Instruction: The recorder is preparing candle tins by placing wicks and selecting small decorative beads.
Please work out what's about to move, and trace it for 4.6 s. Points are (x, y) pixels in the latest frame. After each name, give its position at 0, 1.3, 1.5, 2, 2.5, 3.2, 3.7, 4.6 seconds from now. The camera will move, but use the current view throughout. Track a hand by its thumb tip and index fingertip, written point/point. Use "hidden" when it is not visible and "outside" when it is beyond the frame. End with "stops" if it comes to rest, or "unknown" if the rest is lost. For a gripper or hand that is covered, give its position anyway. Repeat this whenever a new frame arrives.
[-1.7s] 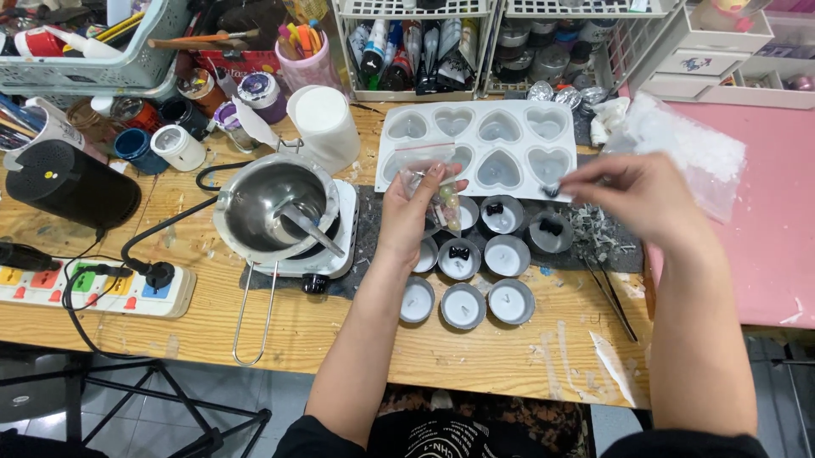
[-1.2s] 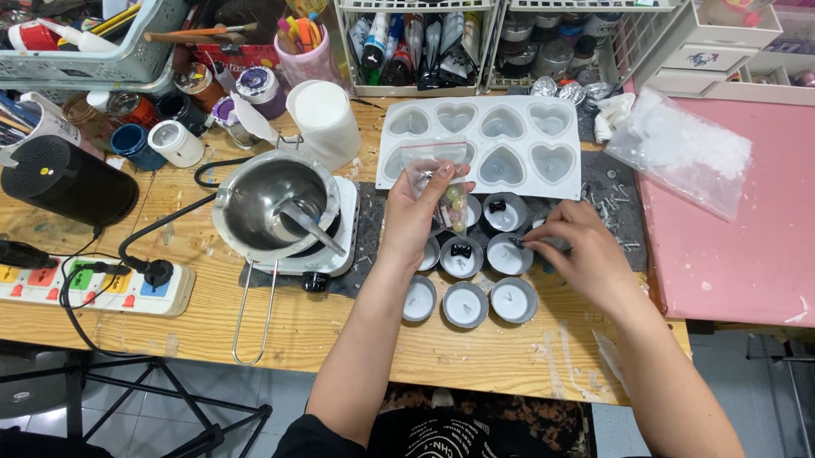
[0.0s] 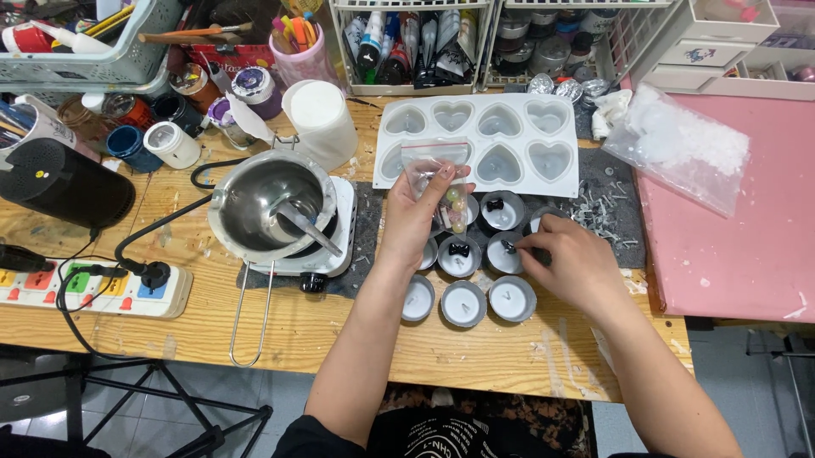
small clear zip bag of beads: (441, 186) (507, 230) (512, 237) (546, 201) (538, 202) (540, 214) (535, 224) (538, 226)
left hand: (448, 169)/(449, 169) (505, 220)/(516, 217) (513, 226)/(524, 225) (501, 229)/(507, 203) (498, 221)/(499, 191) (497, 215)/(497, 196) (505, 232)/(499, 204) (509, 227)/(507, 207)
right hand: (522, 256)/(522, 247) (559, 228)/(575, 177) (552, 236)/(553, 212) (597, 199)/(609, 191) (584, 214)/(581, 206) (587, 226)/(557, 215) (556, 240)/(546, 219) (546, 241)/(539, 224)

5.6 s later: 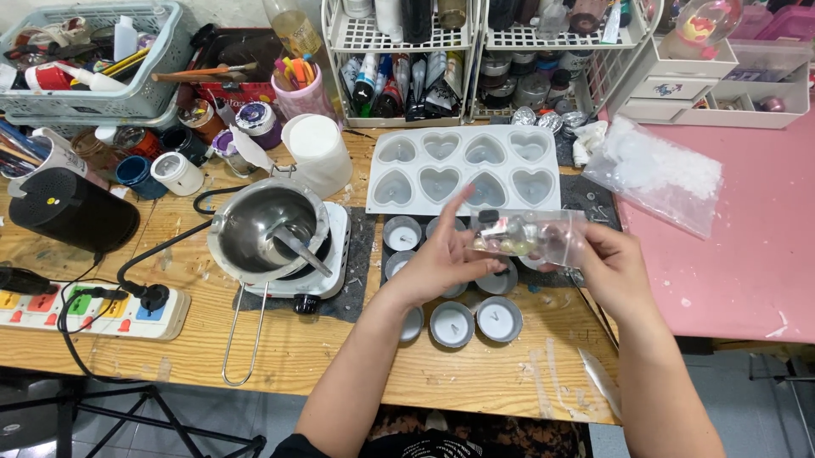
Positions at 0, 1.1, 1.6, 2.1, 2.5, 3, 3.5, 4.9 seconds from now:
small clear zip bag of beads: (528, 237) (524, 238) (517, 242) (518, 250) (518, 251) (516, 254) (509, 252) (460, 255)
left hand: (489, 261)/(475, 190) (487, 239)/(495, 234) (491, 236)/(499, 224) (490, 232)/(500, 228) (490, 236)/(496, 238) (495, 243)/(496, 243) (490, 241)/(493, 234) (458, 217)/(470, 224)
right hand: (563, 240)/(548, 229) (583, 241)/(543, 241) (564, 247)/(534, 235) (548, 253)/(533, 242) (532, 255)/(518, 235) (525, 251)/(517, 238) (532, 249)/(525, 235) (579, 220)/(591, 204)

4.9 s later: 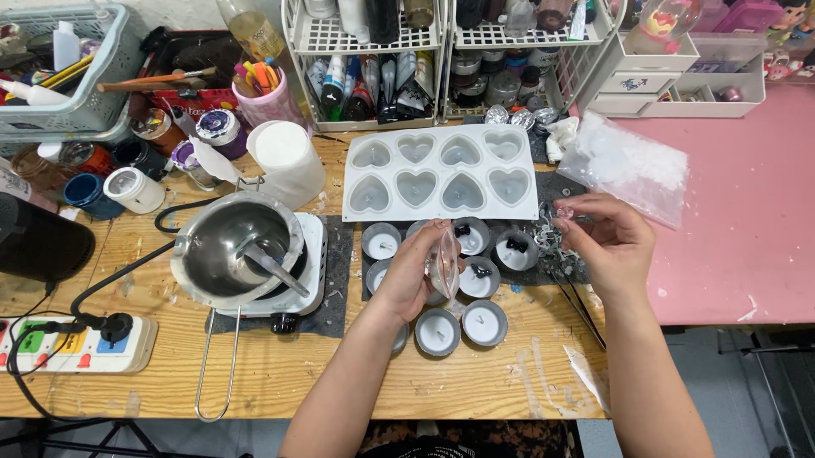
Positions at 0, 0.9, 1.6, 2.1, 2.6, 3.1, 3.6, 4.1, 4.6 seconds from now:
small clear zip bag of beads: (443, 263) (471, 296) (463, 292) (466, 294) (465, 293) (464, 294) (475, 256) (483, 234) (489, 240)
small pink bead: (564, 212) (536, 205) (542, 205) (547, 184) (531, 185) (517, 186) (504, 187) stops
left hand: (440, 224)/(452, 231) (478, 251)/(483, 264) (473, 244)/(476, 260) (475, 245)/(478, 261) (474, 244)/(476, 261) (475, 243)/(476, 261) (448, 230)/(463, 231) (460, 224)/(464, 215) (482, 244)/(474, 214)
right hand: (561, 225)/(573, 208) (537, 214)/(540, 198) (541, 210)/(545, 193) (550, 188)/(551, 173) (507, 175)/(508, 167) (500, 175)/(501, 173) (547, 156)/(544, 145) (539, 236)/(527, 220) (542, 247)/(538, 229)

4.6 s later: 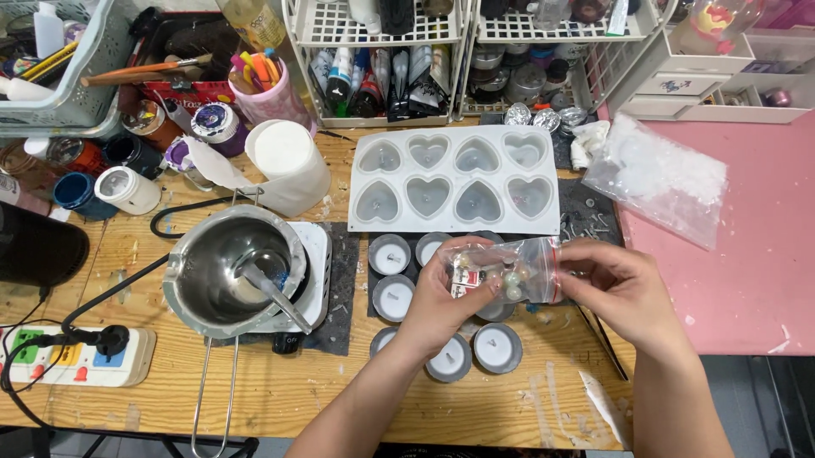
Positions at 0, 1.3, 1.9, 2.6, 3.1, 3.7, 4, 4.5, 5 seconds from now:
small clear zip bag of beads: (504, 272) (476, 250) (455, 247) (445, 230) stops
small gold bead: hidden (559, 265) (538, 310) hidden hidden hidden hidden hidden hidden
left hand: (498, 283)/(489, 246) (435, 249)/(447, 234) (414, 250)/(428, 235) (406, 239)/(418, 223) stops
right hand: (561, 281)/(557, 260) (576, 255)/(575, 241) (547, 319)/(541, 303) (467, 385)/(456, 370) (464, 377)/(456, 363) (471, 380)/(460, 364) (471, 383)/(456, 366) (479, 383)/(453, 364) (477, 383)/(452, 367)

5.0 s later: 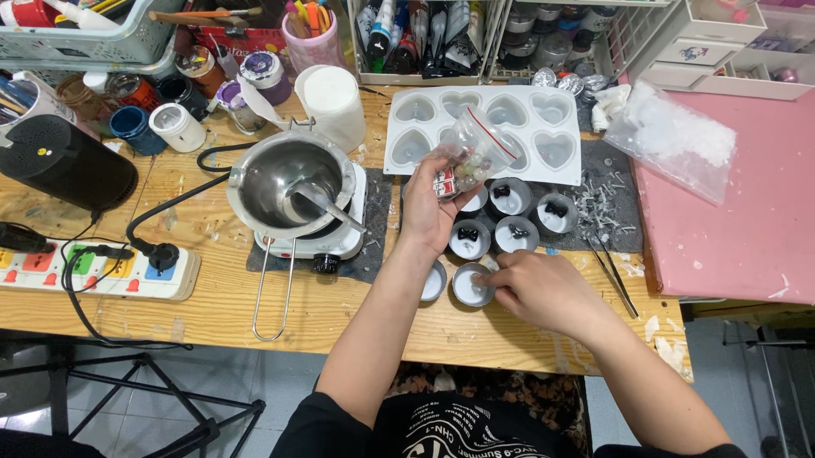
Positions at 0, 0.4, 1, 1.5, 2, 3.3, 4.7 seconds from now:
small clear zip bag of beads: (475, 154) (475, 156) (493, 210) (492, 221) (490, 228) (473, 197) (476, 207)
left hand: (439, 160)/(452, 148) (441, 161)/(455, 149) (469, 201)/(478, 184) (478, 235)/(474, 202) (479, 241)/(473, 217) (462, 209)/(456, 192) (467, 219)/(462, 200)
right hand: (500, 293)/(477, 281) (549, 254)/(525, 249) (553, 214)/(556, 193) (532, 241)/(526, 229) (515, 247)/(509, 227) (527, 286)/(524, 276) (569, 229)/(564, 213)

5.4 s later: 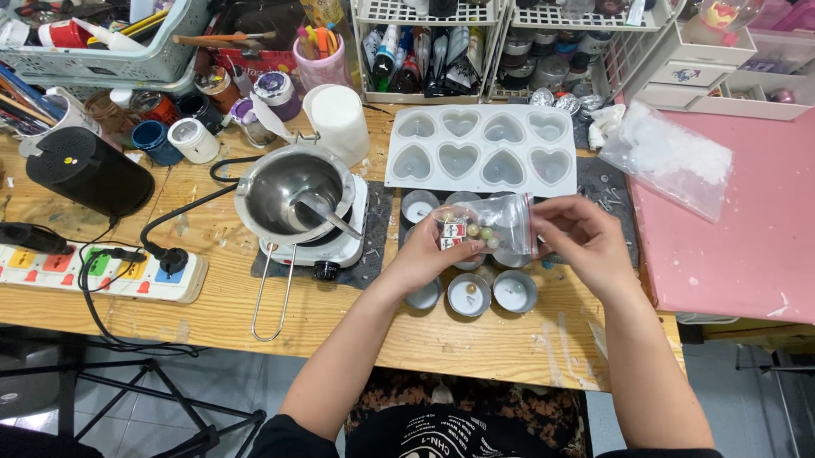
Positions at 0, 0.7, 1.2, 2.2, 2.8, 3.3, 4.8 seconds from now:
small clear zip bag of beads: (486, 225) (484, 226) (487, 229) (486, 223) (489, 230) (493, 239) (507, 247)
left hand: (476, 246)/(474, 217) (476, 238)/(471, 224) (477, 242)/(476, 224) (476, 236)/(470, 220) (473, 231)/(478, 221) (479, 237)/(485, 229) (507, 280)/(506, 216)
right hand: (538, 226)/(537, 212) (534, 232)/(530, 213) (530, 238)/(534, 214) (527, 229)/(527, 222) (547, 224)/(529, 220) (515, 250)/(506, 240) (524, 249)/(516, 236)

